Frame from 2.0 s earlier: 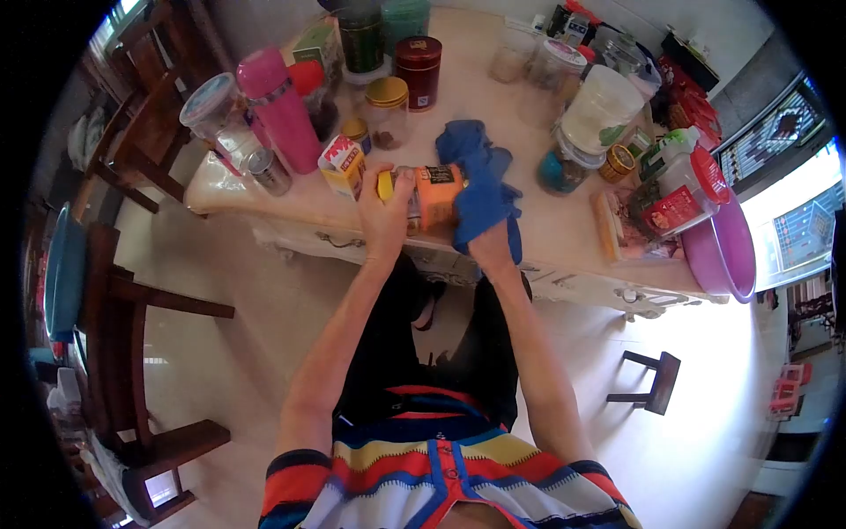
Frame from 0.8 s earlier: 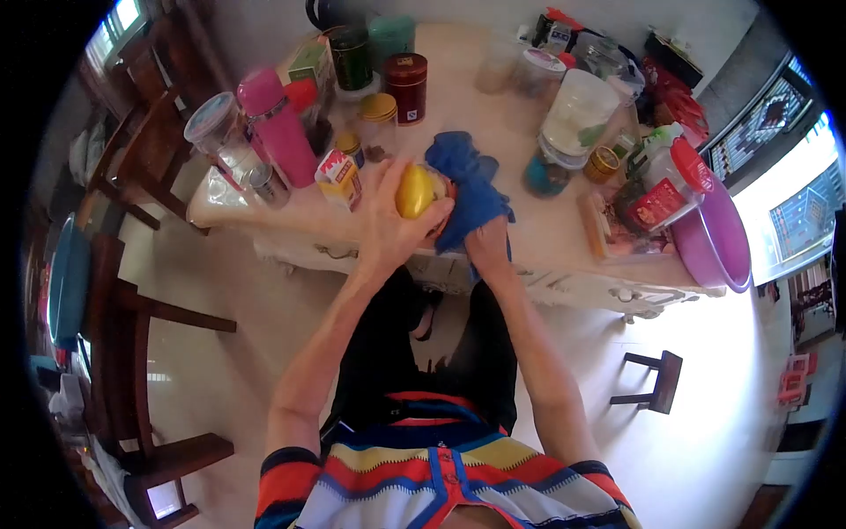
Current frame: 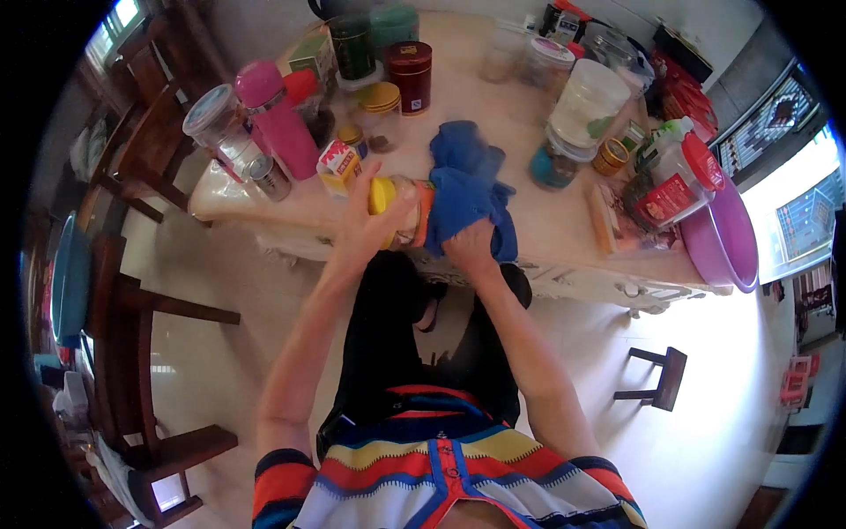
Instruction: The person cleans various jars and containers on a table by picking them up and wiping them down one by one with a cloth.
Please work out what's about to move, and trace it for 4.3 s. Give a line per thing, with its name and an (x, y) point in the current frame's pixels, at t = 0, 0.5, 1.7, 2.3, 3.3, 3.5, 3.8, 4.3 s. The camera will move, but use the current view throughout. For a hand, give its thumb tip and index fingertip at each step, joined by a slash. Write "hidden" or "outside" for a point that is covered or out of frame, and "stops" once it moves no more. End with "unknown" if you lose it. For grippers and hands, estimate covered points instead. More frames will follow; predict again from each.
blue cloth: (468, 188) (456, 184) (464, 193) (453, 173) (468, 180) (476, 180) (474, 181) (487, 195)
oatmeal jar with yellow lid and orange label: (407, 212) (407, 218) (398, 212) (397, 213) (403, 203) (424, 201) (425, 196) (457, 174)
left hand: (412, 199)/(382, 167) (408, 212)/(381, 185) (364, 190)/(363, 188) (369, 198)/(363, 189) (386, 200)/(367, 190) (419, 200)/(386, 174) (433, 200)/(399, 164) (470, 177)/(447, 132)
right hand: (437, 206)/(440, 184) (437, 181)/(434, 174) (432, 237)/(429, 213) (425, 173)/(419, 174) (446, 202)/(444, 193) (471, 203)/(473, 195) (469, 188)/(465, 172) (497, 193)/(492, 186)

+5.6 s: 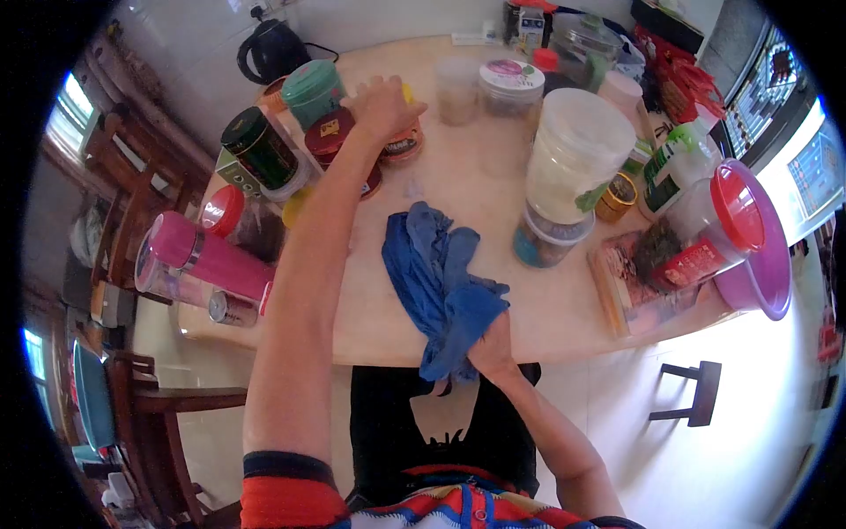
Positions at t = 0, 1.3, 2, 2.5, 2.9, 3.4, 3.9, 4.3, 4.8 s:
blue cloth: (440, 284) (463, 302) (372, 312) (420, 302) (483, 317) (487, 305) (471, 328) (472, 316) (399, 369)
translucent white container with green label: (576, 156) (378, 290) (381, 304) (383, 312) (395, 309) (393, 311) (394, 308) stops
left hand: (415, 109)/(393, 84) (428, 327)/(333, 256) (412, 348)/(388, 314) (426, 343)/(351, 298) (432, 349)/(354, 298) (431, 349)/(356, 299) (429, 342)/(348, 297) (431, 344)/(355, 295) (433, 330)/(362, 286)
right hand: (457, 312)/(454, 301) (481, 289)/(478, 281) (361, 335)/(372, 320) (396, 252)/(392, 255) (524, 299)/(520, 296) (534, 326)/(542, 315) (446, 276)/(454, 256) (456, 243)/(460, 230) (348, 324)/(359, 287)

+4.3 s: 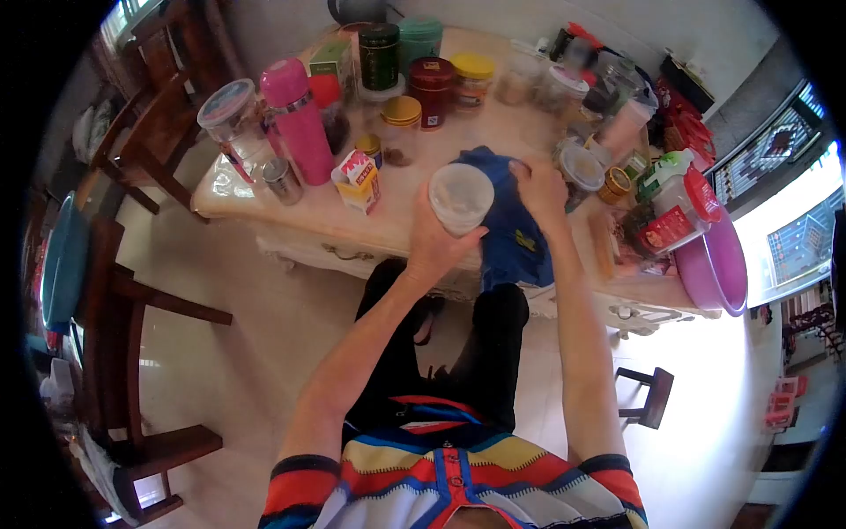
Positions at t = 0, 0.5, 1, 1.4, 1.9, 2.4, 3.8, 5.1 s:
blue cloth: (509, 227) (492, 208) (475, 235) (474, 222) (490, 215) (487, 222) (491, 229) (492, 231)
left hand: (483, 231)/(436, 177) (485, 223)/(442, 173) (449, 200)/(448, 180) (478, 222)/(440, 174) (478, 215)/(441, 171) (480, 228)/(437, 173) (435, 166)/(431, 149) (473, 176)/(455, 146)
right hand: (513, 167)/(516, 162) (477, 158)/(480, 147) (433, 174)/(450, 159) (481, 169)/(483, 164) (463, 212)/(488, 182) (487, 164)/(471, 160) (482, 177)/(458, 174) (484, 170)/(461, 170)

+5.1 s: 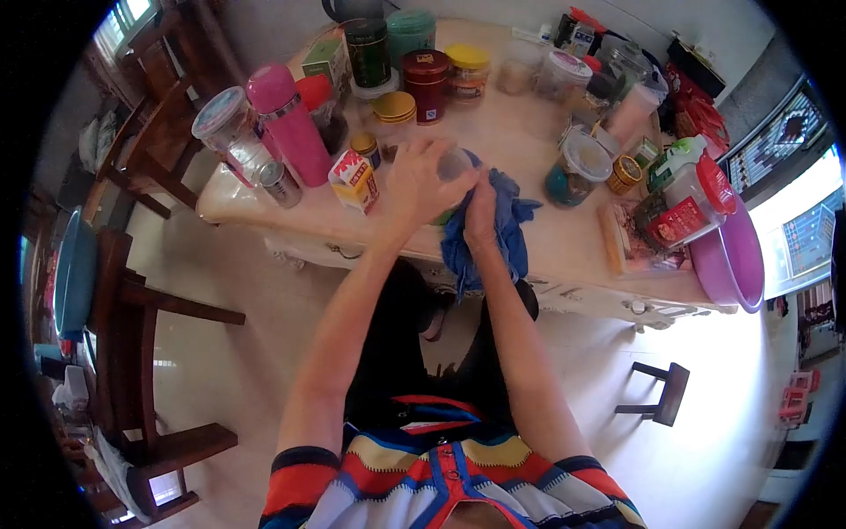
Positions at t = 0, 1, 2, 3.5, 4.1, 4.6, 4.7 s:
translucent white container with green label: (449, 179) (451, 178) (452, 190) (423, 216) (422, 224) (409, 220) (407, 218)
left hand: (468, 171)/(448, 141) (476, 168)/(461, 142) (457, 175)/(465, 147) (428, 228)/(406, 176) (445, 235)/(412, 190) (410, 215)/(377, 193) (410, 211)/(378, 190)
right hand: (482, 164)/(459, 165) (479, 150)/(454, 149) (486, 181)/(466, 179) (453, 193)/(449, 195) (444, 185)/(438, 186) (450, 204)/(447, 197) (451, 212)/(452, 199)

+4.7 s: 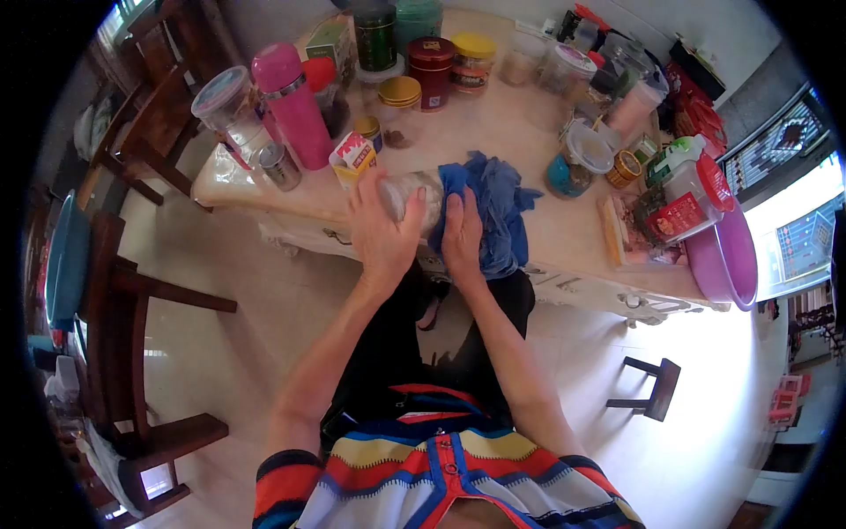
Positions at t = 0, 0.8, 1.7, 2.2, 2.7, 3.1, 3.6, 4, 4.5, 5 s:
blue cloth: (492, 212) (495, 218) (487, 224) (493, 212) (483, 220) (476, 220) (479, 218) (479, 217) (481, 223) (492, 219)
translucent white container with green label: (412, 201) (452, 210) (450, 185) (415, 181) (432, 188) (433, 171) (437, 167) (422, 170) (450, 187) (454, 205)
left hand: (416, 193)/(384, 171) (460, 240)/(460, 177) (470, 217)/(449, 146) (428, 183)/(385, 157) (453, 199)/(413, 158) (449, 171)/(407, 135) (468, 172)/(426, 131) (446, 173)/(408, 139) (447, 197)/(428, 151) (467, 216)/(441, 178)
right hand: (455, 197)/(455, 184) (477, 181)/(470, 188) (468, 149)/(461, 155) (459, 177)/(453, 169) (464, 161)/(454, 159) (474, 160)/(468, 154) (485, 150)/(472, 152) (448, 152)/(444, 149) (482, 163)/(470, 170) (486, 165)/(471, 165)

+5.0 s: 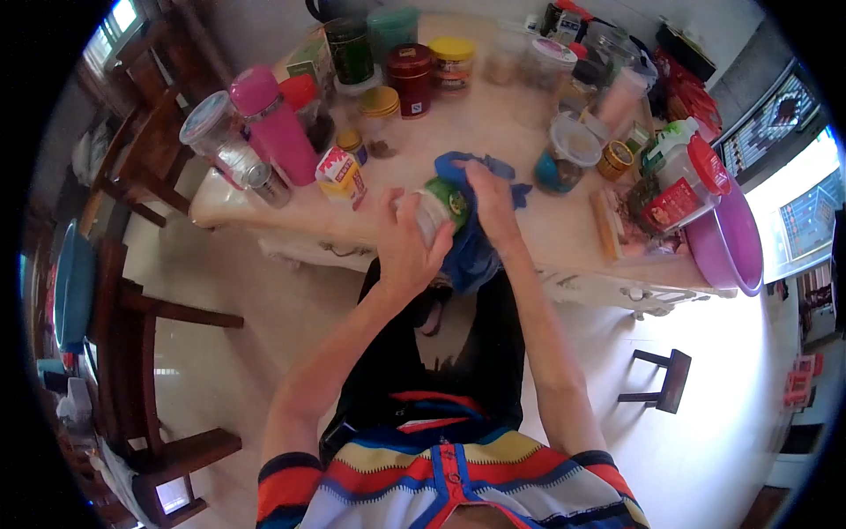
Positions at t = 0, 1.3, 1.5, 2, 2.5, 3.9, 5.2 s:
translucent white container with green label: (438, 212) (452, 114) (445, 116) (449, 115) (442, 106) stops
clear lidded tub with teal contents: (567, 155) (567, 155) (567, 155) (567, 155) (571, 156) (430, 167) (447, 175)
left hand: (449, 222)/(419, 186) (471, 108)/(471, 74) (468, 109)/(465, 75) (481, 109)/(467, 68) (588, 181)/(577, 123) (443, 160)/(407, 128) (466, 184)/(432, 135)
right hand: (466, 168)/(452, 170) (492, 159)/(488, 168) (492, 158)/(489, 167) (491, 160)/(488, 166) (480, 163)/(482, 162) (519, 163)/(516, 170) (520, 164)/(518, 174)

